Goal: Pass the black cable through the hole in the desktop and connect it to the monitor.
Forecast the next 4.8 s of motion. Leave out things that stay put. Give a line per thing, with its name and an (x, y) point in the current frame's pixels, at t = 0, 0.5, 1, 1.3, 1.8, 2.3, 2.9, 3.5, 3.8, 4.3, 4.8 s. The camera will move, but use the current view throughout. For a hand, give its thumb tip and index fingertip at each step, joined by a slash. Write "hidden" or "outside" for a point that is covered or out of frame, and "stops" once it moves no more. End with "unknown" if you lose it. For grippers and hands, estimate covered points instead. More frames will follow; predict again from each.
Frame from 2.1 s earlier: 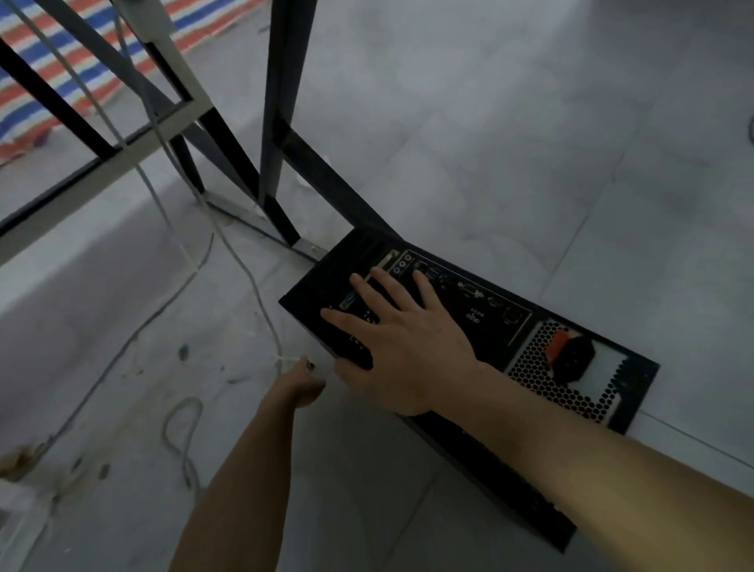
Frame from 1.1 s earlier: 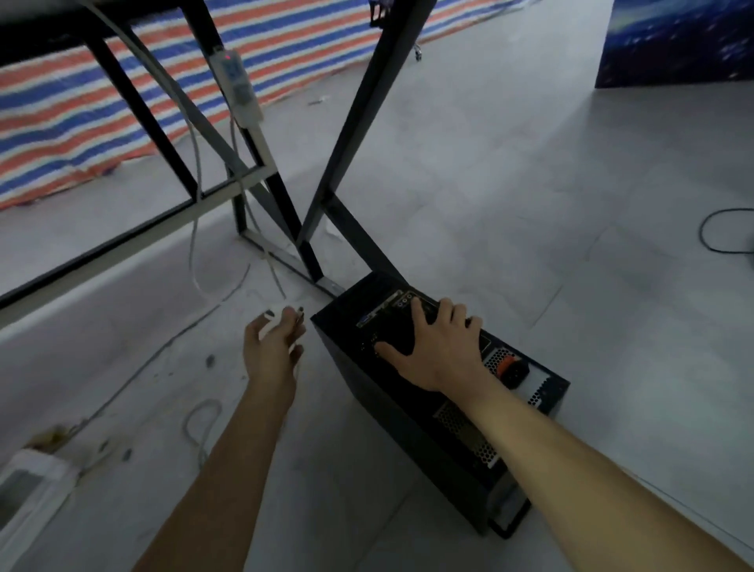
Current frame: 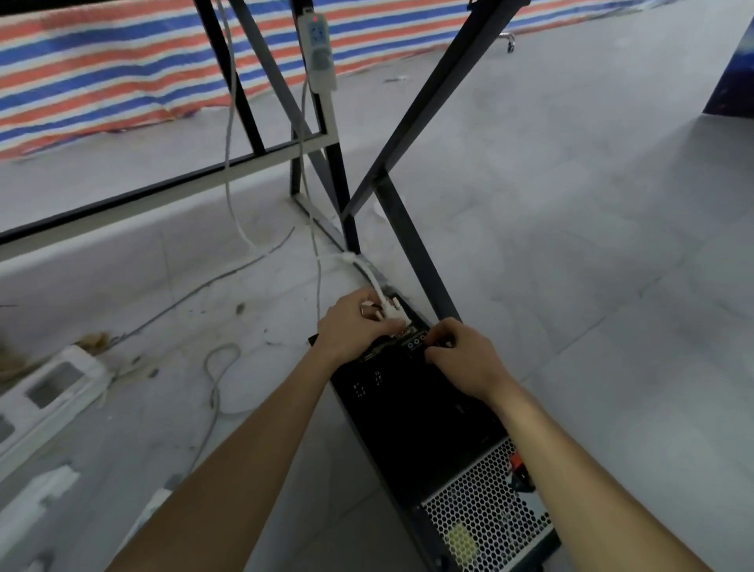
white video cable: (324, 257) (349, 245) (366, 235) (354, 244) (371, 228) (342, 251) (392, 203) (401, 213) (403, 209) (427, 215) (420, 223)
left hand: (410, 323)/(393, 313) (400, 312)/(391, 311) (415, 326)/(404, 317) (403, 325)/(390, 319) (414, 323)/(403, 318) (400, 285)/(394, 289) (400, 298)/(403, 291) (388, 310)/(397, 300) (388, 313)/(397, 302) (405, 320)/(411, 310) (405, 323)/(403, 310)
right hand: (426, 352)/(424, 341) (424, 351)/(424, 342) (423, 346)/(427, 342) (426, 348)/(425, 340) (424, 333)/(415, 319) (414, 299)/(417, 294) (423, 329)/(440, 313) (424, 326)/(434, 326) (424, 327)/(431, 336) (425, 324)/(425, 331) (427, 325)/(423, 330)

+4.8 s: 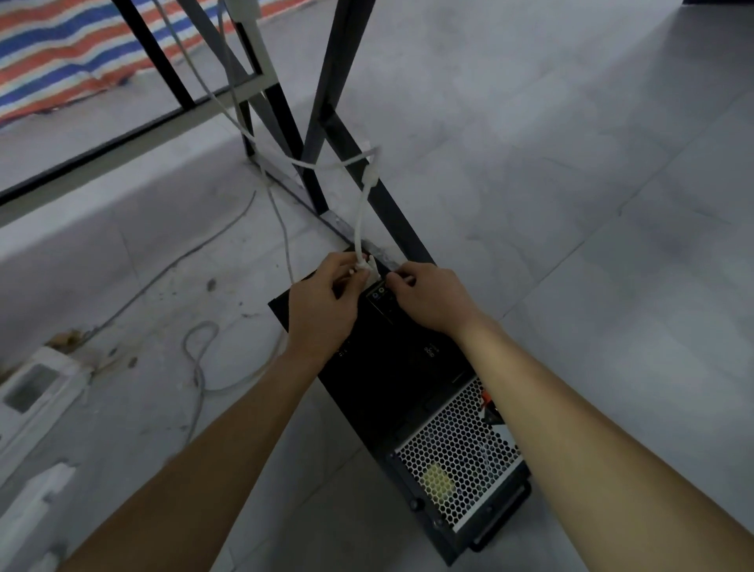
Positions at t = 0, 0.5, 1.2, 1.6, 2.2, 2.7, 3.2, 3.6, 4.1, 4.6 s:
white video cable: (363, 156) (348, 158) (297, 200) (288, 206) (296, 204) (301, 185) (301, 180) (296, 207) (294, 222) (319, 142)
left hand: (363, 271)/(360, 258) (354, 262)/(352, 251) (361, 223)/(357, 230) (343, 245)/(340, 246) (350, 260)/(343, 254) (363, 278)/(352, 268) (365, 271)/(353, 264) (351, 255)/(346, 257) (352, 236)/(351, 243) (352, 261)/(351, 250)
right hand: (390, 270)/(389, 276) (390, 270)/(389, 277) (369, 257)/(371, 264) (405, 250)/(405, 261) (417, 271)/(416, 296) (423, 275)/(419, 296) (409, 269)/(410, 288) (379, 273)/(365, 262) (368, 250)/(367, 248) (387, 277)/(403, 264)

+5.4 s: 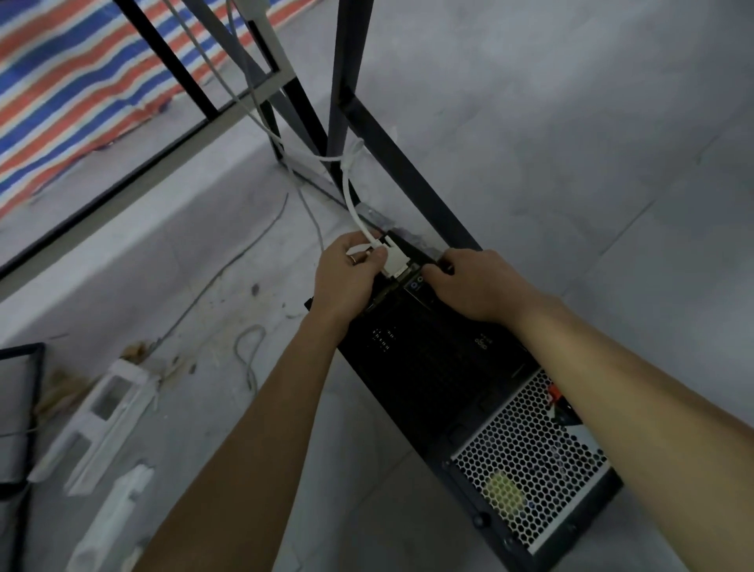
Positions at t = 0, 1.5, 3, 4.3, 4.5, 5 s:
white video cable: (346, 156) (379, 129) stops
left hand: (381, 247)/(379, 238) (390, 258)/(379, 254) (386, 257)/(381, 239) (382, 258)/(382, 259) (387, 262)/(374, 265) (380, 262)/(382, 266)
right hand: (423, 262)/(438, 265) (412, 240)/(403, 243) (420, 256)/(399, 230) (408, 235)/(401, 240) (406, 235)/(405, 242) (403, 237)/(399, 241)

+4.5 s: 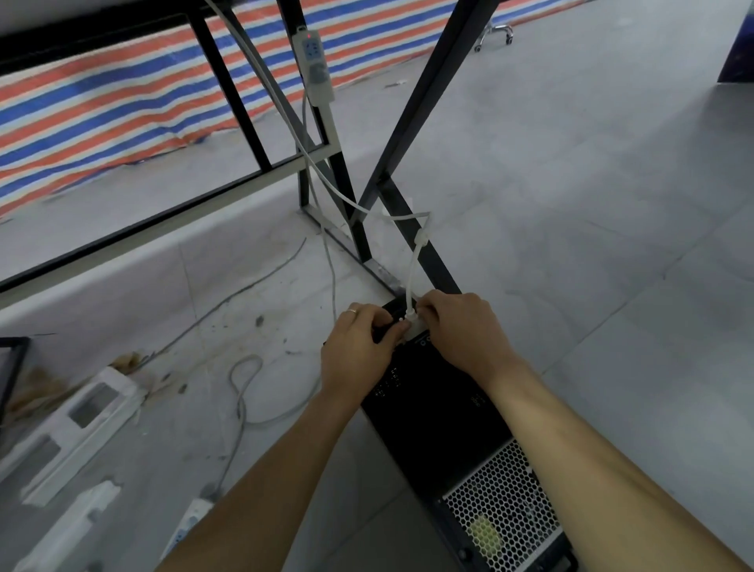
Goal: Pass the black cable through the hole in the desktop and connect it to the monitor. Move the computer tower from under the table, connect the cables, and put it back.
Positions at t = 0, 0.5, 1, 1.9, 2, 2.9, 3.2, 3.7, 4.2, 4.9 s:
white video cable: (412, 217) (412, 215) (411, 217) (423, 211) (427, 209) outside stops
left hand: (405, 320)/(393, 321) (399, 319)/(399, 322) (404, 318)/(403, 322) (408, 308)/(406, 311) (407, 308)/(406, 309) (399, 331)/(380, 313) (469, 521)/(454, 471) unknown
right hand: (425, 301)/(421, 306) (421, 302)/(416, 304) (427, 308)/(417, 304) (435, 297)/(431, 300) (436, 301)/(431, 302) (445, 342)/(453, 308) (523, 557)/(499, 486) unknown

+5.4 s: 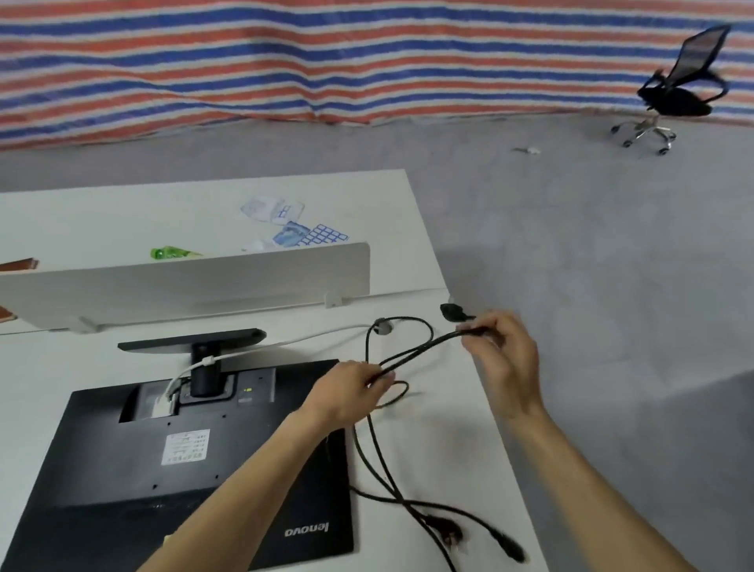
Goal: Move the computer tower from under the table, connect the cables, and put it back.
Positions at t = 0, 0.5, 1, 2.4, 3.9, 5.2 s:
black power cable: (418, 348) (364, 229) (393, 263) (446, 417) (466, 368) (458, 405)
black power cable: (383, 466) (367, 421) (349, 402) (371, 374) (348, 412) (348, 412)
left hand: (393, 372)/(374, 395) (364, 223)/(380, 242) (346, 283)/(312, 310) (363, 386)/(360, 375) (361, 323)/(352, 322) (365, 376)/(371, 362)
right hand: (465, 340)/(463, 333) (437, 306)/(434, 322) (472, 218)/(470, 205) (441, 331)/(431, 336) (398, 322)/(395, 318) (438, 355)/(447, 346)

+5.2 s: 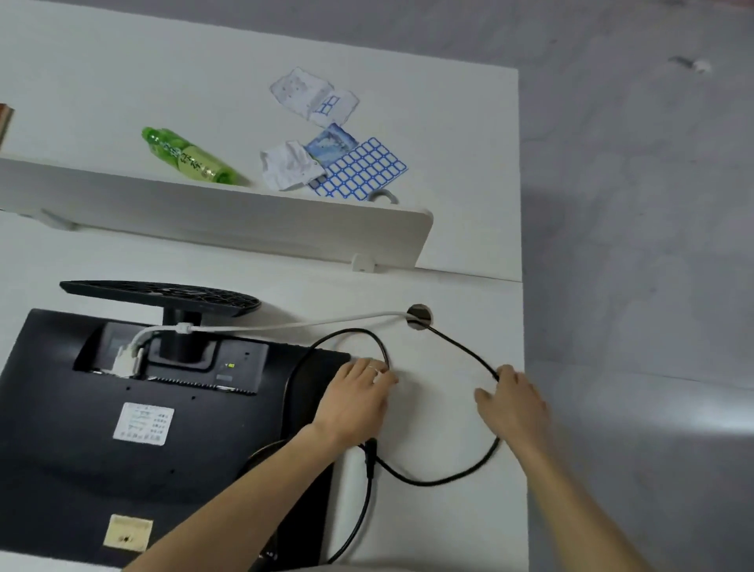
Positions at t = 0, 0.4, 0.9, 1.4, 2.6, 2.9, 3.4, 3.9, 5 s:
black power cable: (485, 454) (480, 463) (415, 453) (413, 403) (353, 409) (273, 412) (260, 368) (289, 341) (280, 325)
left hand: (378, 397)/(390, 380) (359, 471)/(341, 468) (360, 423)/(330, 461) (311, 465)/(288, 531) (281, 454)/(282, 430) (234, 429)/(239, 407) (210, 392)/(210, 371) (213, 394)/(227, 406) (191, 430)/(173, 394)
right hand: (481, 390)/(497, 378) (499, 404)/(484, 406) (436, 416)/(411, 425) (531, 332)/(535, 347) (390, 369)/(398, 383) (287, 378)/(275, 402) (238, 361)/(240, 368) (243, 370)/(242, 376) (214, 367)/(222, 366)

